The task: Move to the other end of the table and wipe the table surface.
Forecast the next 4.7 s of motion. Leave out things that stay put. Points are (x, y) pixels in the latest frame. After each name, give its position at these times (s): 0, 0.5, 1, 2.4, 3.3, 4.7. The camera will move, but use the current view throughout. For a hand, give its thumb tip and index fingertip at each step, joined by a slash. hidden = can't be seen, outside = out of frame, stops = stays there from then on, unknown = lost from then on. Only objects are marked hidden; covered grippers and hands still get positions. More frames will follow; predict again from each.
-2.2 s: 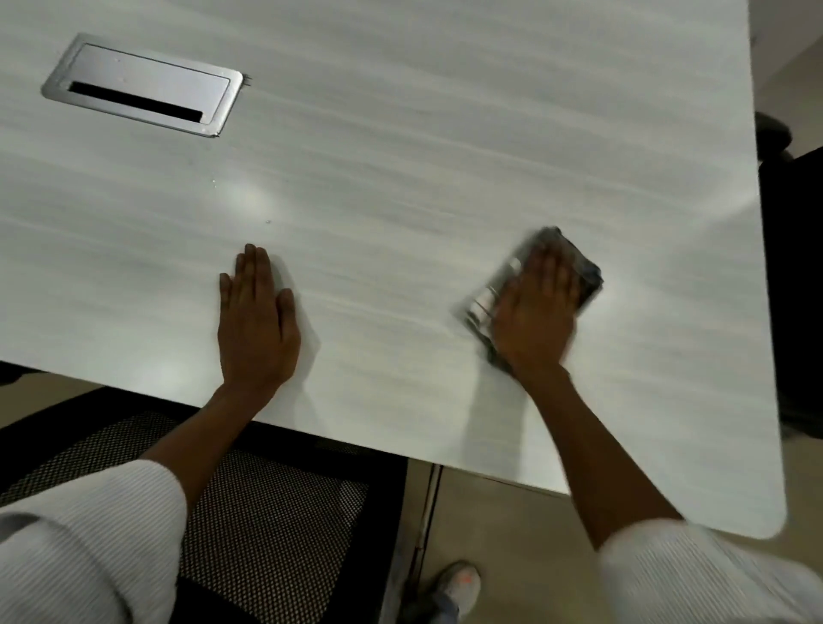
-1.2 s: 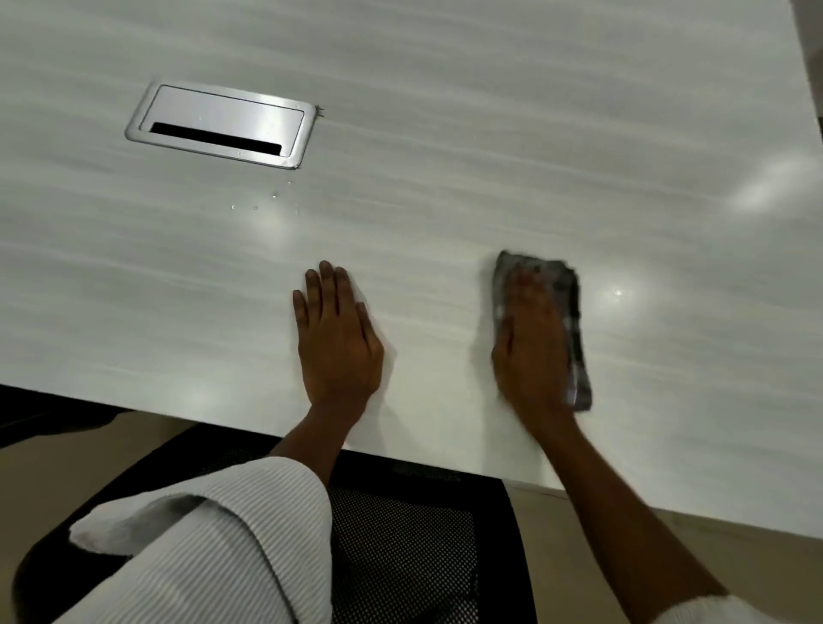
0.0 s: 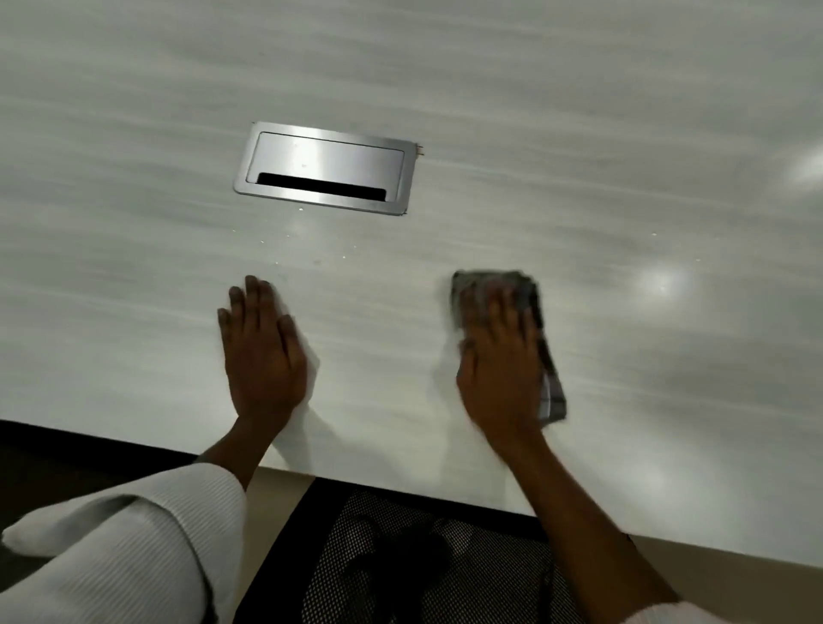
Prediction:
grey checked folded cloth: (505, 347) (455, 360) (309, 354) (270, 273) outside outside
left hand: (278, 318)/(254, 286) (275, 323)/(255, 285) (193, 290)/(201, 261) (79, 270)/(71, 232) outside outside
right hand: (464, 328)/(470, 274) (422, 356)/(428, 303) (278, 351)/(273, 298) (241, 249)/(260, 205) outside outside

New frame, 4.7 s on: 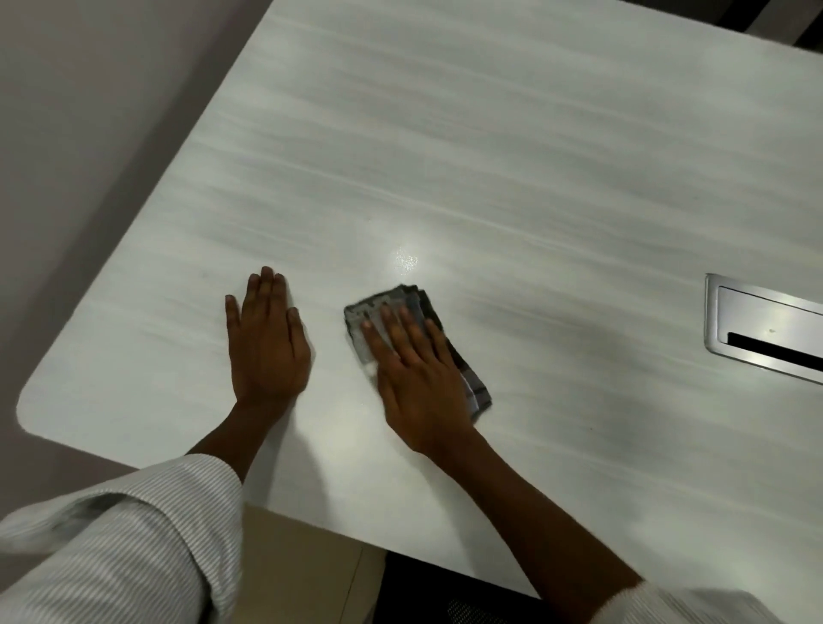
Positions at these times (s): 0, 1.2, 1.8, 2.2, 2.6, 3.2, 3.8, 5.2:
grey checked folded cloth: (415, 360) (271, 313) (255, 345) (261, 346) (217, 339) (253, 287) (295, 204) (294, 42)
left hand: (285, 313)/(270, 279) (173, 306)/(173, 265) (160, 318)/(164, 274) (126, 325)/(127, 281) (121, 320)/(115, 277) (174, 205)/(176, 172) (202, 162)/(202, 134) (233, 140)/(218, 113)
right hand: (382, 367)/(376, 316) (238, 308)/(252, 261) (224, 331)/(252, 287) (236, 321)/(272, 284) (190, 334)/(208, 287) (231, 276)/(254, 237) (271, 195)/(286, 157) (264, 34)/(274, 5)

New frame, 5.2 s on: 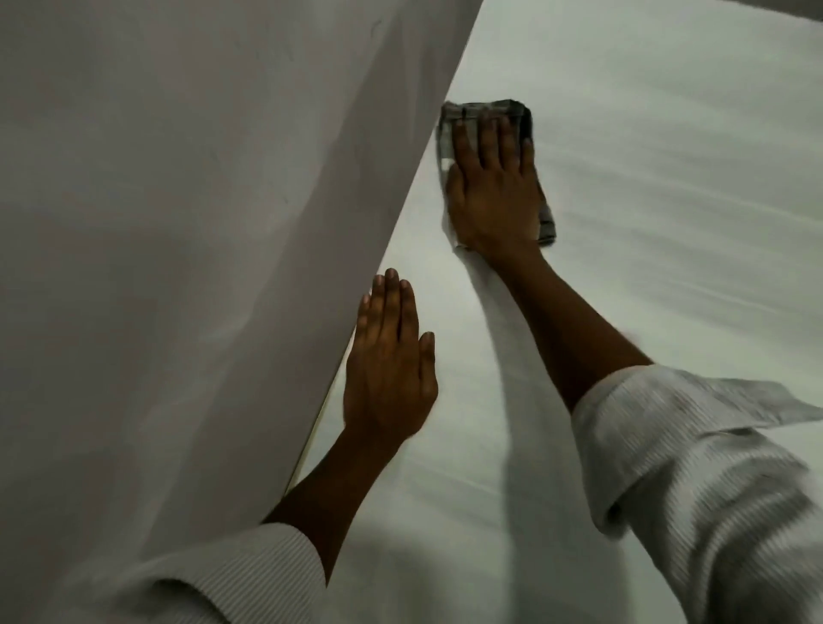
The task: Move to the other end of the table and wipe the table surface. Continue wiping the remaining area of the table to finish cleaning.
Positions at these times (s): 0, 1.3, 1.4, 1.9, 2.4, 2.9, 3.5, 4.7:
grey checked folded cloth: (494, 172) (435, 469) (437, 489) outside outside outside outside outside
left hand: (422, 333)/(397, 287) (320, 522)/(303, 466) (297, 575)/(281, 513) (296, 619)/(276, 542) outside/(405, 608) outside/(636, 595) outside/(644, 587) outside
right hand: (456, 167)/(468, 119) (394, 467)/(400, 405) (398, 482)/(411, 417) outside/(419, 577) outside/(439, 622) outside outside outside

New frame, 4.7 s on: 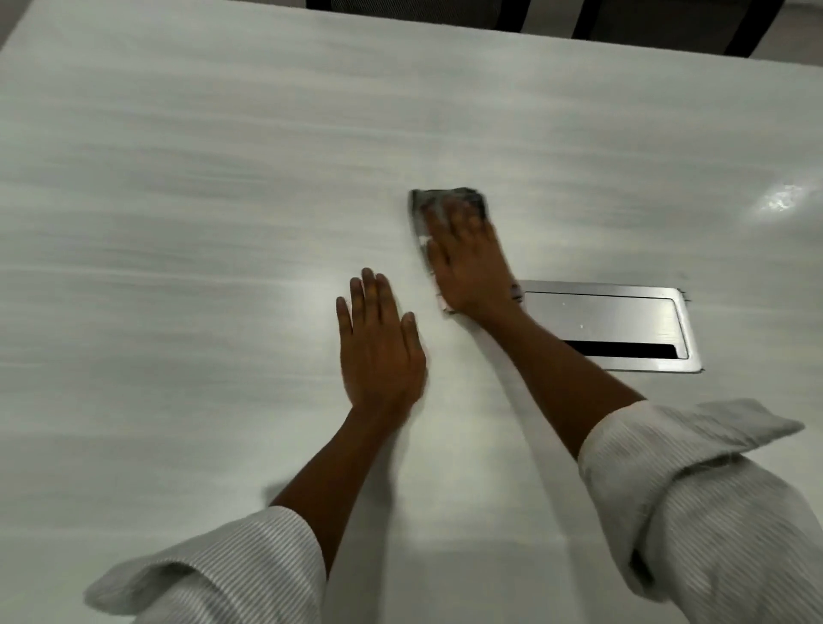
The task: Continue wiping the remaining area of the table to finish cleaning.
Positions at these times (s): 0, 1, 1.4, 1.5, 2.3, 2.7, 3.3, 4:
grey checked folded cloth: (460, 250) (604, 298) (660, 315) (710, 371) (806, 419) outside (806, 322) outside
left hand: (402, 315)/(372, 280) (429, 279)/(398, 252) (531, 339)/(508, 303) (551, 349)/(526, 312) (582, 350)/(546, 317) (724, 372)/(698, 331) (718, 372)/(697, 331) outside
right hand: (448, 242)/(454, 208) (566, 299)/(583, 258) (647, 312)/(661, 276) (688, 361)/(711, 325) (773, 410)/(800, 365) outside (788, 318)/(795, 284) outside

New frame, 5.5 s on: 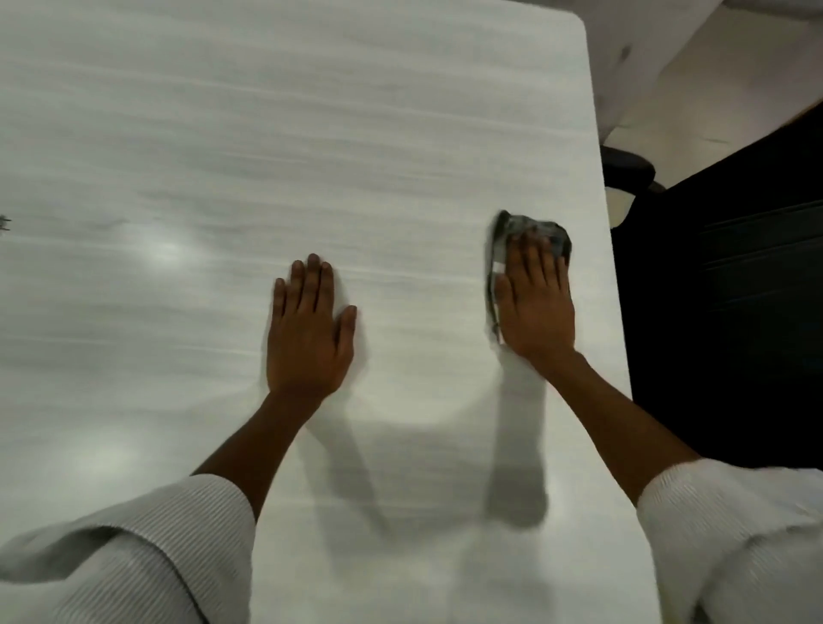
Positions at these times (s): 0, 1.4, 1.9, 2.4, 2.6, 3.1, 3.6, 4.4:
grey checked folded cloth: (530, 278) (556, 356) (558, 350) (573, 284) (582, 266) (576, 228) (556, 116) (540, 54)
left hand: (345, 307)/(316, 267) (507, 401)/(476, 365) (509, 399)/(476, 363) (546, 358)/(500, 373) (550, 352)/(507, 371) (546, 331)/(505, 352) (575, 179)/(538, 191) (567, 96)/(533, 107)
right hand: (504, 276)/(520, 240) (533, 367)/(523, 317) (546, 372)/(510, 327) (570, 307)/(533, 271) (581, 292)/(541, 258) (580, 250)/(539, 222) (562, 132)/(524, 110) (546, 65)/(514, 50)

